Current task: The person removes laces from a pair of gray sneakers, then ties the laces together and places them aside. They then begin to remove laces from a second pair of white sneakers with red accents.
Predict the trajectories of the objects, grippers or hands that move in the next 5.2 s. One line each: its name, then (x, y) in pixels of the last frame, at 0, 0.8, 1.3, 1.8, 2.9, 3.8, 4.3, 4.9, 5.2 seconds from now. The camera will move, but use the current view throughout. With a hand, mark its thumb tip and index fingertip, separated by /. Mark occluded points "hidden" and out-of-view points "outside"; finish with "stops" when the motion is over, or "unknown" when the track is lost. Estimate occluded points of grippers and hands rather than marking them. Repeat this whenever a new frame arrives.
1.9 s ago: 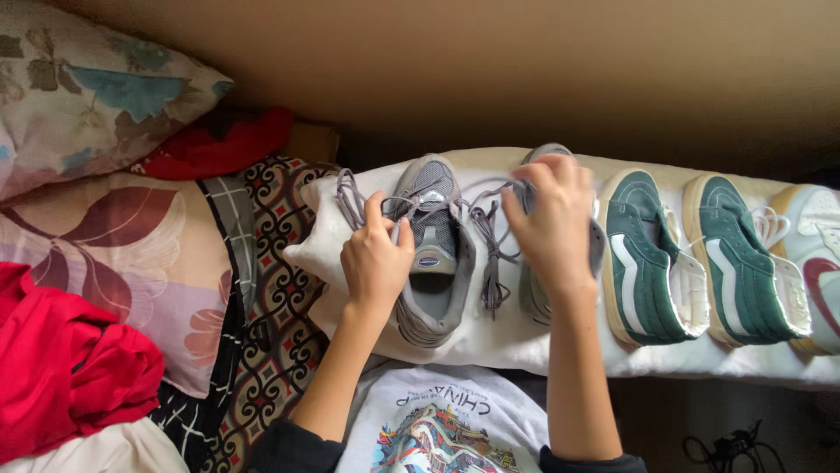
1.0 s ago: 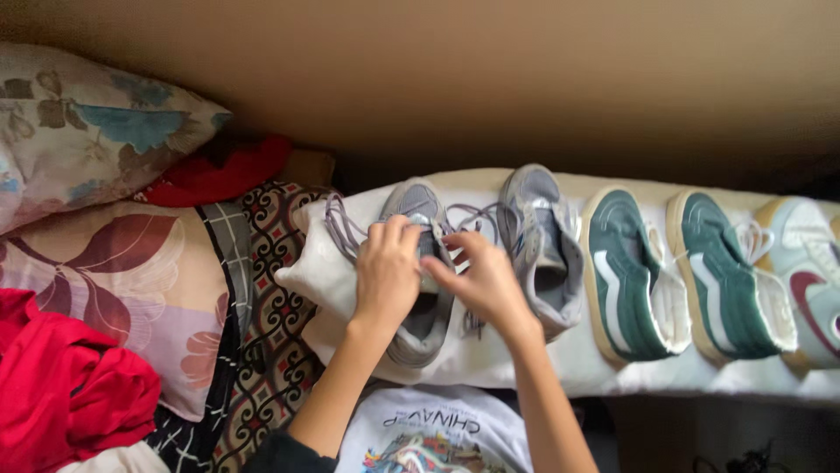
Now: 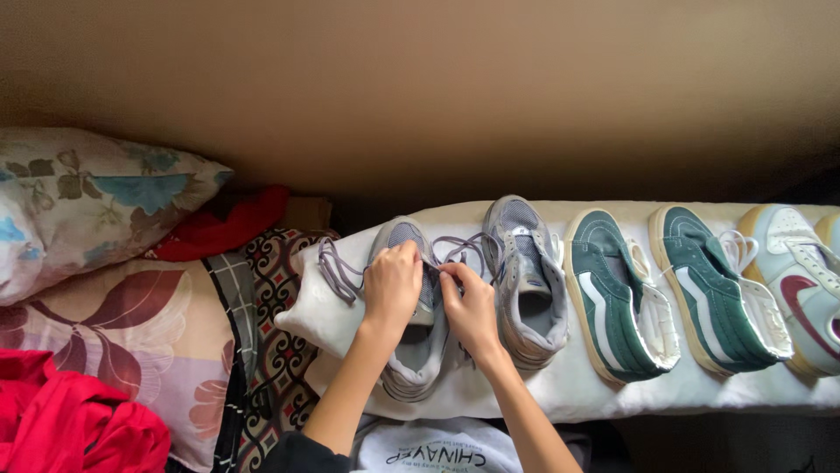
gray shoelace: (430, 260) (431, 257) (371, 254) (364, 265) (358, 251) (340, 263) (348, 259) (346, 256) (313, 259)
left hand: (419, 259)/(413, 259) (427, 266)/(423, 258) (342, 243)/(334, 250) (420, 264)/(415, 255) (411, 255)/(410, 244) (278, 242)/(269, 244) (420, 257)/(414, 247) (317, 231)/(311, 236) (248, 246)/(244, 251)

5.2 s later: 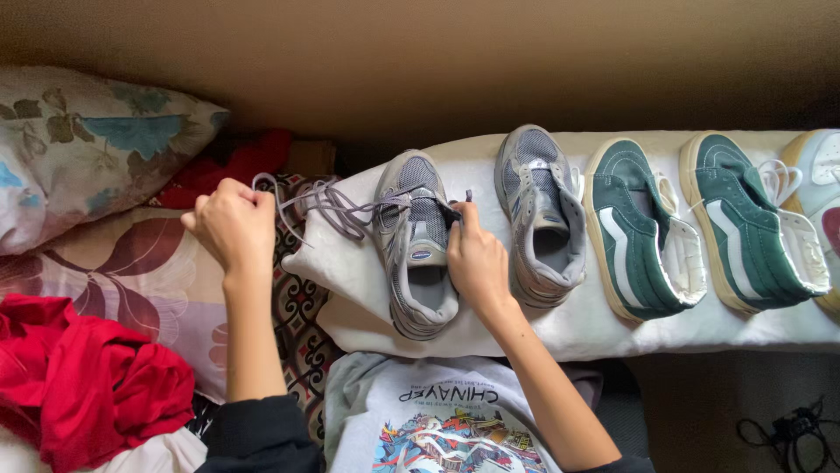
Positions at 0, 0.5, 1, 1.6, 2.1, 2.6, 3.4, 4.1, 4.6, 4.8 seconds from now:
gray shoelace: (328, 206) (348, 205) (362, 206) (390, 190) (441, 197) (408, 194) (438, 180) (423, 178) (428, 195) (413, 188)
left hand: (264, 192)/(260, 197) (430, 222)/(407, 213) (404, 219)/(401, 233) (403, 215)/(400, 230) (403, 217)/(399, 226) (401, 216)/(396, 228) (407, 225)/(391, 200) (409, 214)/(408, 222) stops
right hand: (455, 223)/(458, 210) (454, 226)/(456, 211) (407, 207)/(410, 192) (463, 177)/(456, 179) (500, 195)/(506, 175) (423, 214)/(421, 204) (470, 202)/(473, 187) (429, 197)/(436, 193) (439, 201)/(445, 192) (420, 202)/(421, 195)

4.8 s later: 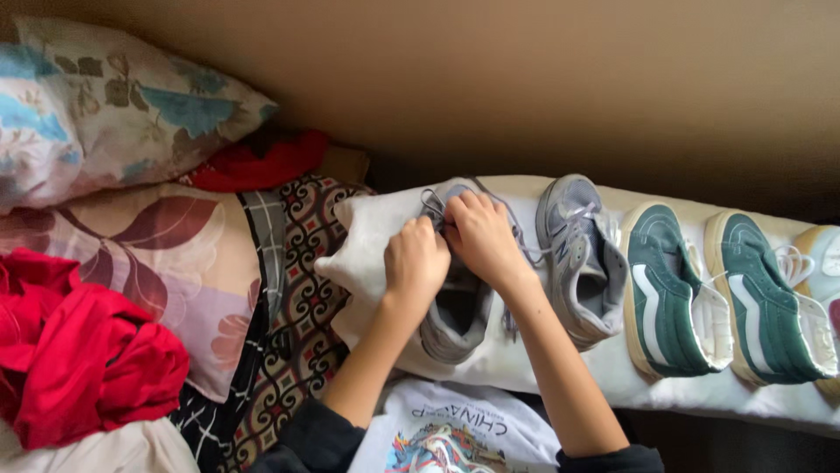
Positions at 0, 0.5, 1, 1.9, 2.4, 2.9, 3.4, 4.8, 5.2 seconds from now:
gray shoelace: (446, 210) (458, 209) (501, 219) (517, 225) (513, 210) (498, 205) (523, 222) (500, 190) (497, 201)
left hand: (432, 232)/(428, 236) (430, 228)/(423, 234) (434, 228)/(422, 233) (437, 231)/(427, 235) (432, 228)/(425, 232) (428, 227)/(420, 233) (462, 220)/(465, 182) (487, 188)/(514, 186) (499, 203)/(514, 214)
right hand: (449, 225)/(451, 219) (467, 235)/(470, 224) (508, 234)/(520, 222) (535, 235)/(541, 227) (454, 224)/(459, 218) (471, 243)/(479, 234) (530, 222)/(538, 218) (525, 184)/(517, 191) (506, 187)/(505, 211)

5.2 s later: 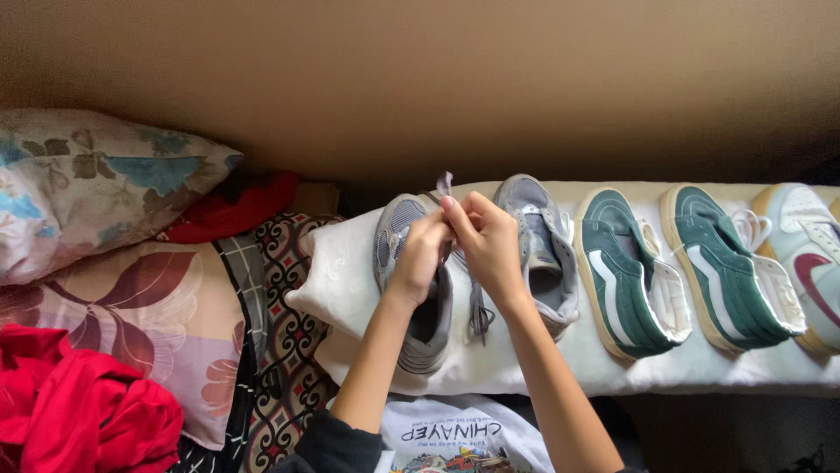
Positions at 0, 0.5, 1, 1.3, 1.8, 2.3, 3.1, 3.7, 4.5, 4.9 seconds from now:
gray shoelace: (446, 217) (439, 217) (464, 229) (467, 258) (426, 218) (477, 194) (441, 213) (366, 197) (443, 169) (446, 176)
left hand: (450, 218)/(468, 226) (429, 205)/(473, 203) (463, 248)/(488, 237) (459, 293)/(478, 285) (380, 216)/(381, 237) (461, 222)/(488, 230) (428, 206)/(456, 215) (354, 142)/(363, 164) (427, 171)/(439, 192) (443, 171)/(450, 188)
right hand: (449, 203)/(455, 225) (448, 208)/(449, 243) (477, 263)/(477, 267) (461, 315)/(460, 316) (635, 239)/(623, 230) (536, 136)/(523, 149) (448, 286)/(459, 294) (517, 268)/(520, 280) (544, 106)/(537, 134) (461, 174)/(461, 178)

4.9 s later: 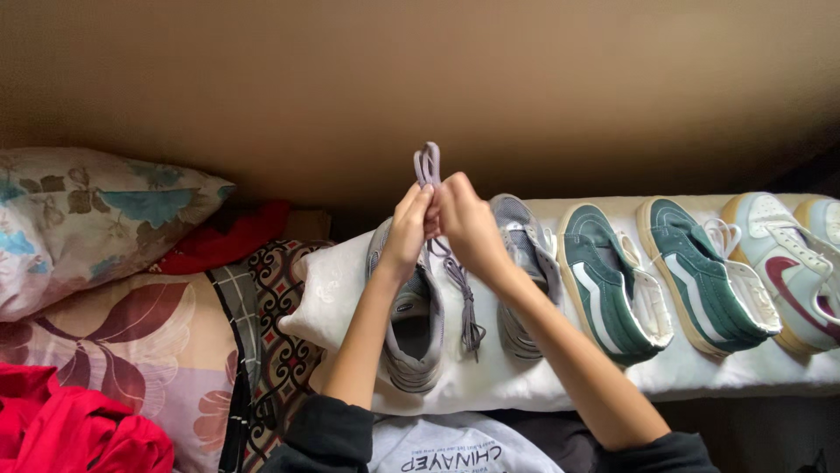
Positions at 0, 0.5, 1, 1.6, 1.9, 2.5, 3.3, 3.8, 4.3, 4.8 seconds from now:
gray shoelace: (429, 191) (435, 185) (357, 168) (389, 179) (412, 188) (455, 194) (432, 190) (437, 189) (437, 194) (359, 182)
left hand: (427, 186)/(434, 202) (429, 190)/(458, 201) (341, 148)/(360, 154) (387, 158)/(397, 179) (408, 160)/(421, 180) (458, 188)/(463, 211) (417, 190)/(406, 215) (421, 194)/(448, 212) (433, 197)/(444, 209) (347, 165)/(358, 175)
right hand: (444, 188)/(444, 192) (437, 202)/(447, 201) (451, 247)/(463, 251) (461, 241)/(475, 252) (468, 216)/(484, 229) (460, 202)/(479, 208) (534, 136)/(555, 149) (426, 218)/(435, 220) (438, 222)/(446, 216) (447, 246)/(462, 251)

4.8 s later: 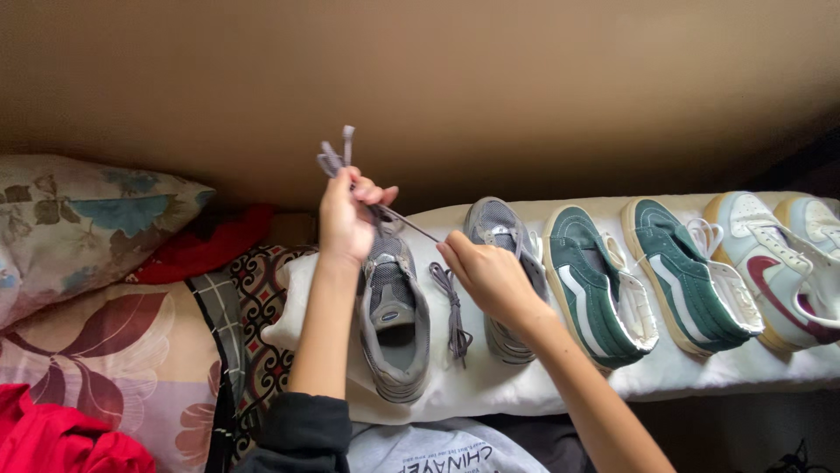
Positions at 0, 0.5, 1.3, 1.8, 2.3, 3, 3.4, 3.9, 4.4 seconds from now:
gray shoelace: (354, 187) (341, 178) (434, 206) (437, 215) (476, 227) (474, 254) (464, 196) (474, 244) (466, 223)
left hand: (342, 169)/(354, 179) (335, 158)/(345, 175) (437, 187)/(430, 218) (441, 195)/(438, 218) (450, 222)/(451, 245) (460, 256)/(464, 246) (436, 197)/(438, 216) (443, 231)/(433, 248) (449, 217)/(448, 239)
right hand: (442, 250)/(458, 255) (454, 283)/(474, 282) (438, 184)/(453, 184) (443, 182)/(455, 188) (476, 188)/(479, 201) (490, 257)/(508, 247) (485, 220)/(502, 223) (517, 184)/(517, 169) (446, 243)/(450, 241)

